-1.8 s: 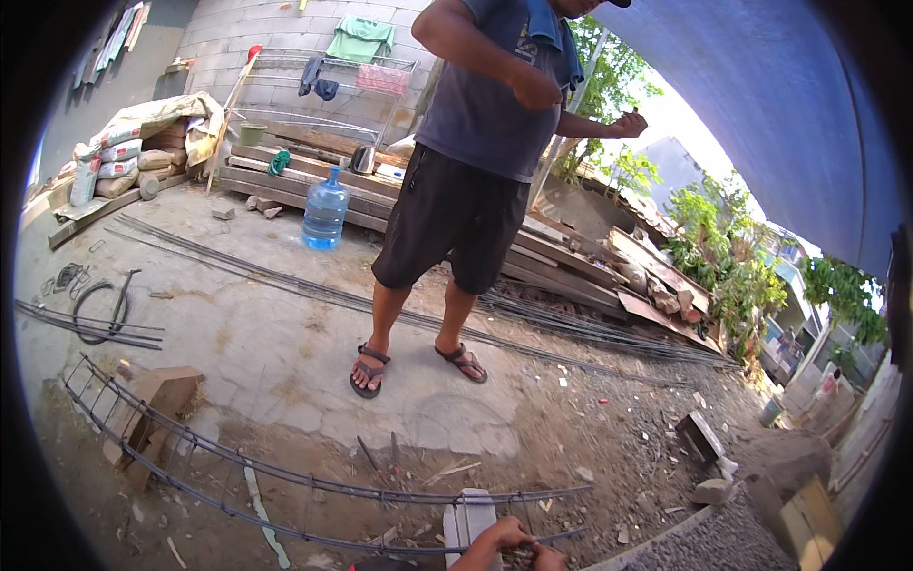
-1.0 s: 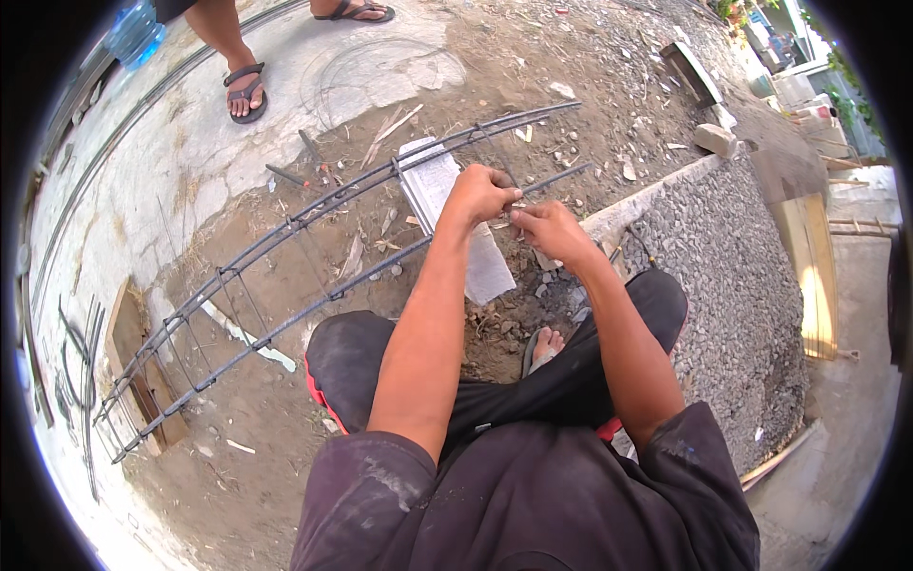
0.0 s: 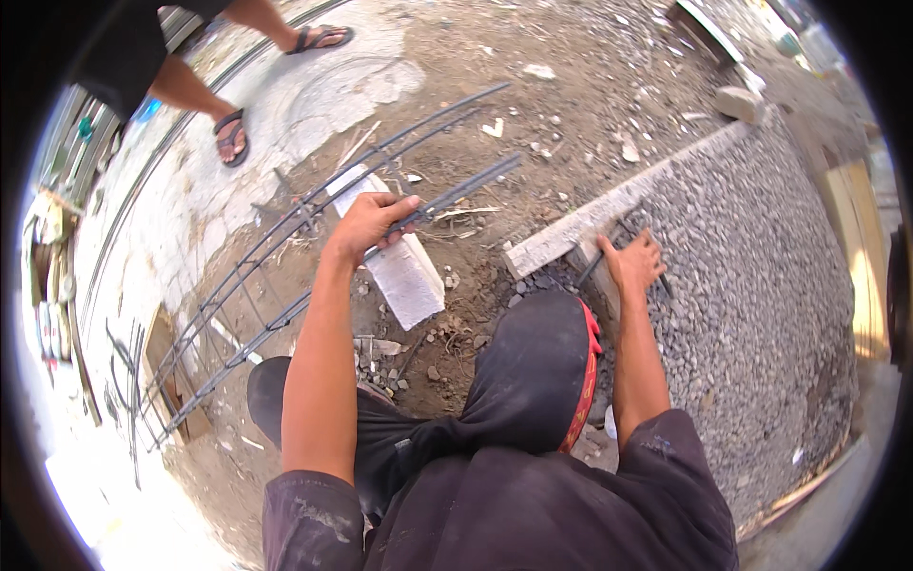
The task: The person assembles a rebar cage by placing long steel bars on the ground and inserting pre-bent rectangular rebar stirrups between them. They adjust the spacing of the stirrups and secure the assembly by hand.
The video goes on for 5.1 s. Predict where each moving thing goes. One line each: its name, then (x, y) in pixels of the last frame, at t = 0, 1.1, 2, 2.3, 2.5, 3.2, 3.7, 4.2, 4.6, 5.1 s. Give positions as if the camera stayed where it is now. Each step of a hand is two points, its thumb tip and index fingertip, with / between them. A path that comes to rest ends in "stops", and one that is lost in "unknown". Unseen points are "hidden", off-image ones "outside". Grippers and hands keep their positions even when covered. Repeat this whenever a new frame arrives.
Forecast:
tied rebar cage: (278, 271) (293, 286) (297, 282) (295, 283) (297, 281) (297, 282) (292, 284) (294, 284) (296, 286) (284, 299)
metal tie-wire pincers: (625, 250) (480, 226) (472, 230) (472, 221) (475, 207) (467, 200) (478, 215) (488, 213) (481, 220) (467, 217)
left hand: (418, 200)/(413, 222) (455, 184)/(447, 203) (459, 179)/(452, 202) (457, 182)/(447, 209) (460, 181)/(451, 210) (450, 173)/(448, 208) (442, 174)/(440, 211) (451, 177)/(447, 208) (454, 177)/(449, 199) (455, 178)/(449, 196)
right hand: (602, 241)/(651, 233) (527, 254)/(532, 246) (505, 246)/(517, 235) (499, 243)/(520, 222) (524, 218)/(517, 184) (509, 206)/(501, 160) (521, 251)/(526, 213) (528, 226)/(539, 214) (510, 261)/(533, 243) (514, 233)/(501, 200)

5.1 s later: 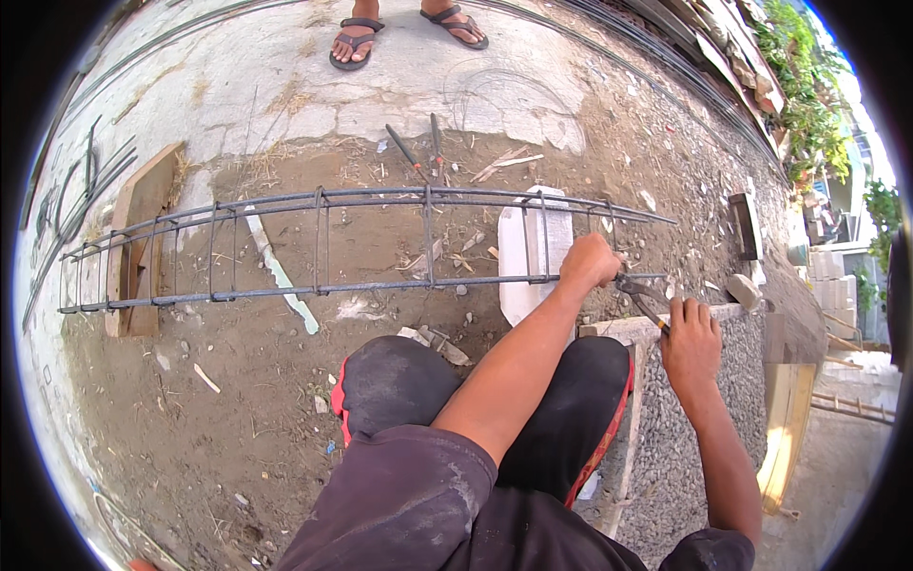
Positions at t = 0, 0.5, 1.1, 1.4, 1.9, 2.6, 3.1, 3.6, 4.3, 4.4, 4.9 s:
tied rebar cage: (349, 243) (352, 236) (371, 217) (361, 218) (321, 257) (321, 257) (321, 257) (321, 257) (321, 257) (321, 257) (281, 278)
metal tie-wire pincers: (649, 303) (645, 318) (647, 331) (674, 402) (664, 431) (664, 431) (664, 431) (664, 431) hidden hidden hidden
left hand: (621, 261)/(600, 267) (621, 252)/(598, 272) (622, 260)/(598, 273) (605, 277)/(590, 277) (607, 270)/(597, 232) (553, 429)/(545, 370) outside/(571, 542) outside unknown
right hand: (667, 329)/(676, 307) (651, 334)/(660, 341) (656, 333)/(642, 342) (671, 402)/(664, 403) (672, 421)/(682, 398) (674, 416)/(671, 409) (653, 569)/(642, 529) (746, 555)/(726, 542) outside (405, 523)/(430, 471) (280, 212)/(309, 175)

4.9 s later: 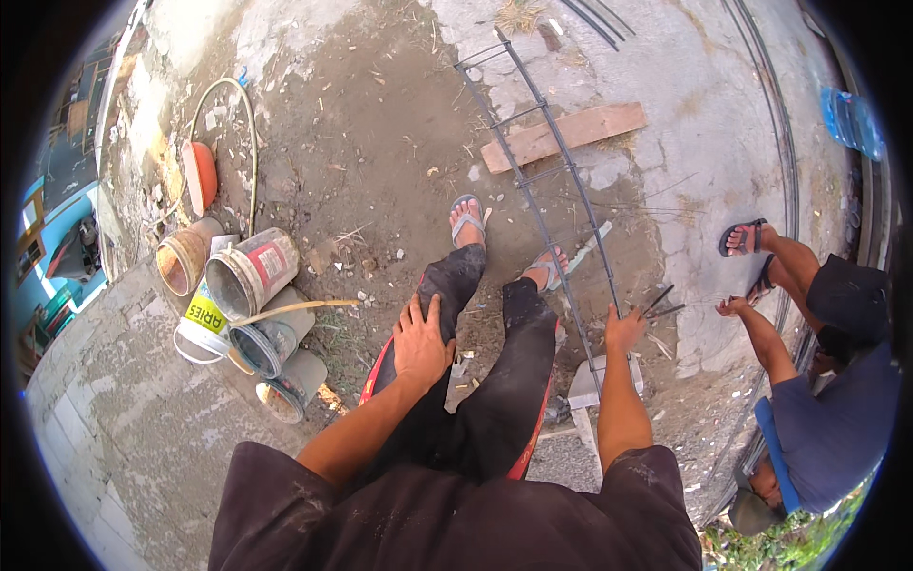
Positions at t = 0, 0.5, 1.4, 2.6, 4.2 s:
tied rebar cage: (571, 243) (559, 233) (595, 360) hidden (243, 551)
left hand: (452, 343)/(434, 295) (459, 344)/(447, 295) (306, 362)/(302, 323) unknown
right hand: (613, 305)/(633, 307) (604, 310)/(609, 317) (518, 350)/(536, 353) (148, 222)/(147, 200) outside

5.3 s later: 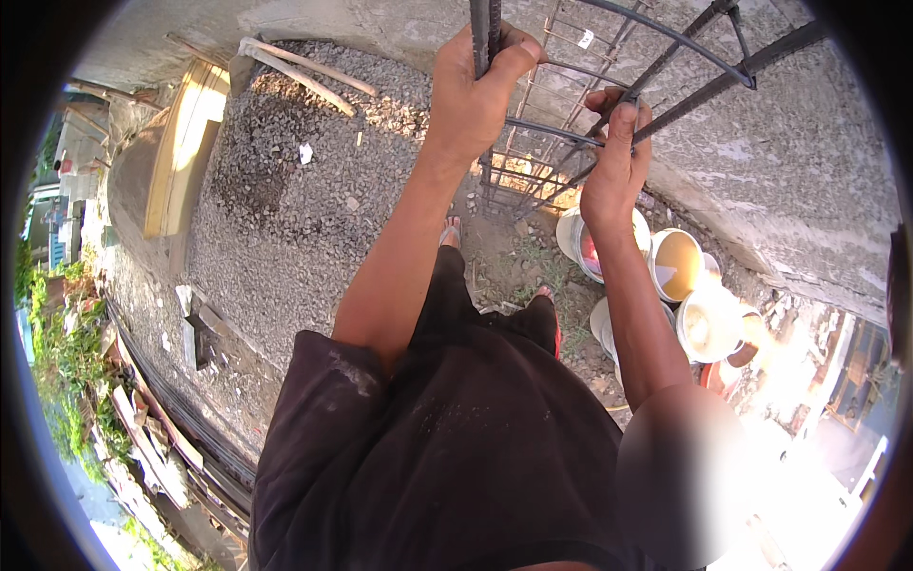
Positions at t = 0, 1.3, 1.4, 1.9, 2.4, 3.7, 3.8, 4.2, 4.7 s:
tied rebar cage: (564, 93) outside outside outside outside (594, 301) hidden hidden hidden
left hand: (525, 50)/(531, 51) outside outside outside outside (580, 391)/(574, 374) (576, 396)/(572, 381) (632, 446)/(629, 433) (613, 526)/(617, 515)
right hand: (624, 101)/(608, 92) outside outside (559, 206)/(570, 205) (505, 395)/(500, 398) (431, 464)/(428, 458) (454, 477)/(452, 470) (431, 471)/(430, 464) outside

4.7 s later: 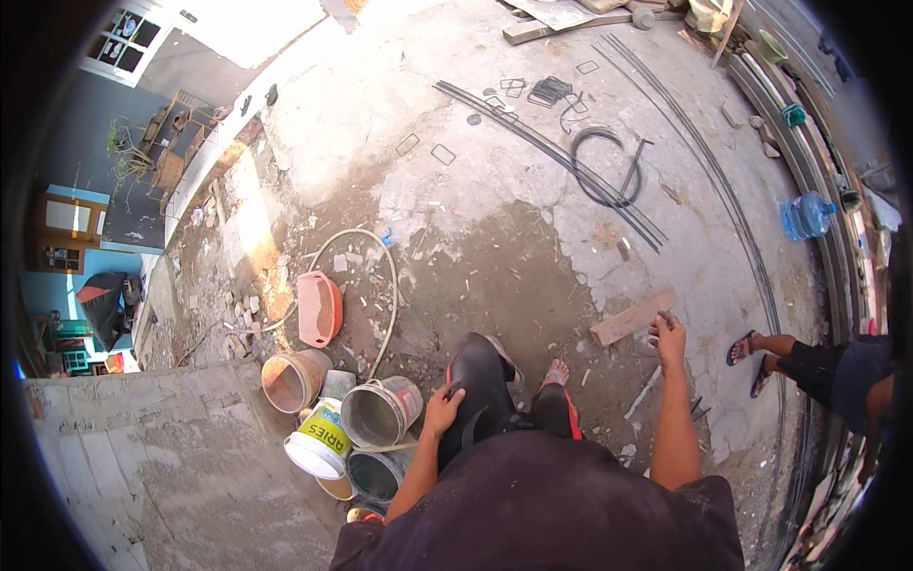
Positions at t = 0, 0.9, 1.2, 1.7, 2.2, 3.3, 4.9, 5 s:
bundle of straight steel bars: (559, 154) (559, 154) (559, 154) (548, 163) (544, 151) outside (507, 324) (500, 353)
left hand: (460, 391)/(454, 384) (527, 181)/(513, 159) (539, 160)/(534, 141) (533, 146)/(532, 136) (538, 159)/(533, 147) (582, 90)/(569, 94) (523, 215)/(533, 214) (517, 225)/(535, 224)
right hand: (655, 321)/(654, 316) (604, 202)/(617, 199) (595, 183)/(607, 171) (589, 191)/(589, 187) (576, 179)/(585, 184) outside (554, 203)/(511, 188) (549, 243)/(505, 223)

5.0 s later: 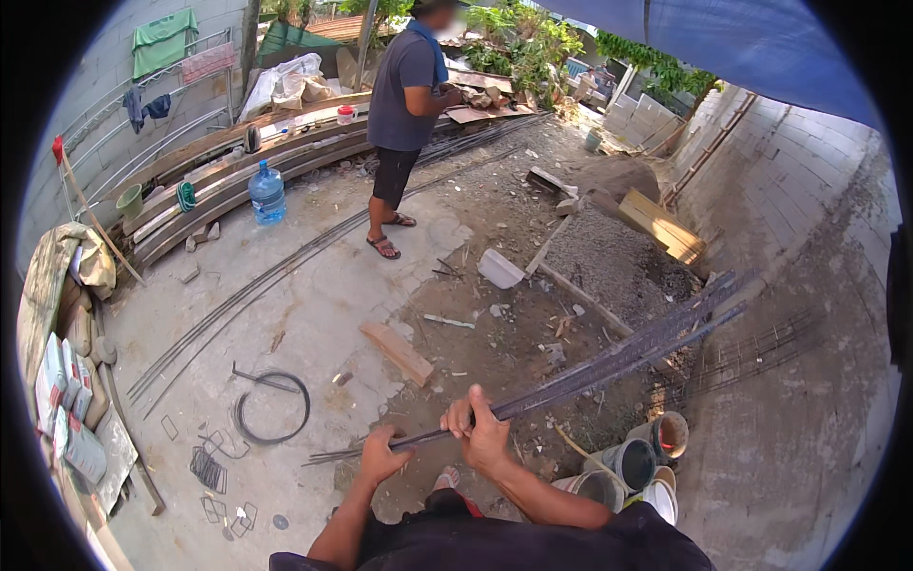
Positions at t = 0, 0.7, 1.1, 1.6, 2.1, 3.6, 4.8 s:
bundle of straight steel bars: (528, 400) (493, 389) (473, 327) (475, 304) (460, 309) (442, 323) (457, 312)
left hand: (408, 450)/(399, 437) (404, 435)/(397, 432) (409, 373)/(398, 377) (428, 348)/(420, 349) (449, 310)/(441, 314) (442, 319)/(437, 325) (444, 310)/(438, 310)
right hand: (477, 384)/(469, 421) (540, 326)/(534, 346) (546, 272)/(540, 282) (524, 260)/(517, 265) (494, 310)/(495, 305) (500, 307)/(499, 305) (504, 306)/(504, 306)

